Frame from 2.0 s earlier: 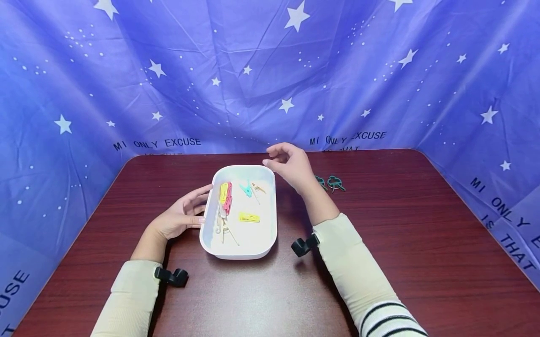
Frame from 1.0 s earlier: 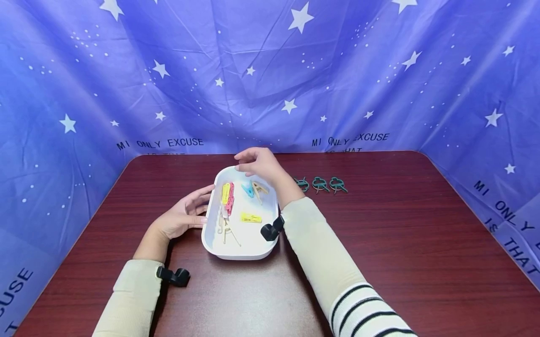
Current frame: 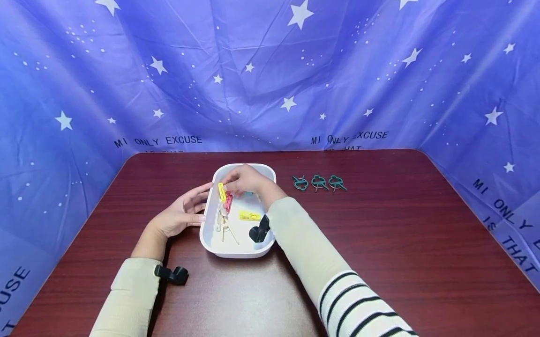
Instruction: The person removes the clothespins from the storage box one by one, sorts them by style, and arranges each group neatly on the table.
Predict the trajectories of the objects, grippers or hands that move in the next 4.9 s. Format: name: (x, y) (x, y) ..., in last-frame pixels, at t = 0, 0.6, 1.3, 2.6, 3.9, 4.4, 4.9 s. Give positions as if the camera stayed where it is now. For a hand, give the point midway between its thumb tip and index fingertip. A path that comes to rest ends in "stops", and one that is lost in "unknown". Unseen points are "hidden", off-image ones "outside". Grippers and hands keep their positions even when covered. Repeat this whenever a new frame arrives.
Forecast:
yellow clothespin: (222, 192) (223, 188) (233, 169) (271, 174) (297, 204) (300, 203) (304, 204)
right hand: (226, 188) (226, 185) (238, 166) (276, 172) (301, 197) (308, 199) (312, 202)

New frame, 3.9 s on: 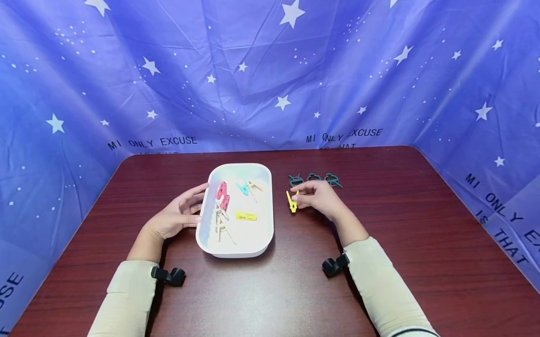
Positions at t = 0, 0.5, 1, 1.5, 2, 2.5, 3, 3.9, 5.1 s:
right hand: (296, 195) (303, 197) (308, 200) (306, 199) (306, 196) (302, 185) (283, 178) (249, 176) (235, 203)

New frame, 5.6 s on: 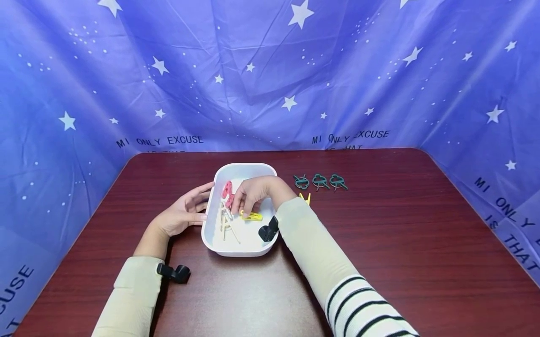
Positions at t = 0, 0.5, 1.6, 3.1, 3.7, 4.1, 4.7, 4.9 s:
yellow clothespin: (251, 216) (248, 216) (256, 191) (305, 195) (319, 205) stops
right hand: (241, 217) (244, 209) (261, 188) (314, 192) (330, 201) (331, 201) (330, 197) (327, 191)

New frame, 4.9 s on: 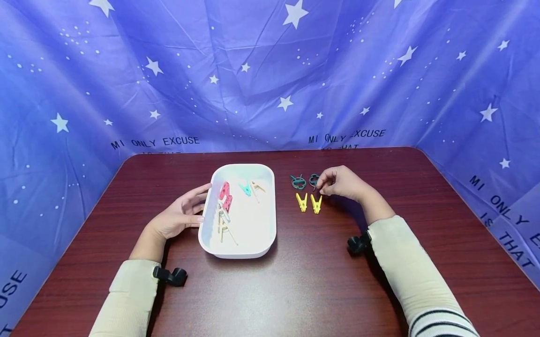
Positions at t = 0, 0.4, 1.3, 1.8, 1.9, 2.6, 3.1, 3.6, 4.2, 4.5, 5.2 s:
pink clothespin: (227, 202) (227, 202) (227, 202) (227, 202) (227, 202) (227, 202) (227, 202) (230, 204) (227, 205) (226, 202) (230, 188)
right hand: (324, 191) (312, 181) (271, 171) (256, 172) (253, 172) (237, 181) (235, 192) (234, 201) (234, 204) (233, 201) (241, 190)

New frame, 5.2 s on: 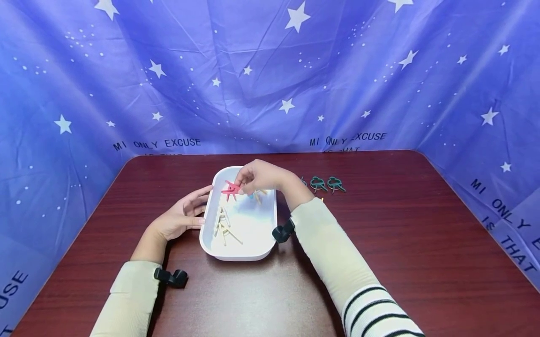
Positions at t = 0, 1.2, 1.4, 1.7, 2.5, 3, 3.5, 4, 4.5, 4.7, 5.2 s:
pink clothespin: (231, 190) (265, 185) (272, 188) (282, 191) (305, 191) (313, 196) (321, 200) (330, 204) (333, 207) stops
right hand: (242, 191) (269, 182) (275, 183) (286, 184) (311, 187) (319, 191) (330, 193) (337, 196) stops

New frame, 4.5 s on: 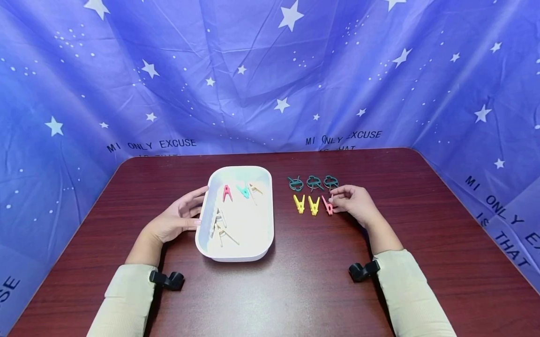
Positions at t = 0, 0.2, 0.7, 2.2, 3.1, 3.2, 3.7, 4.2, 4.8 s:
right hand: (335, 198) (335, 199) (337, 197) (305, 186) (274, 175) (270, 174) (253, 170) (241, 170) (232, 175)

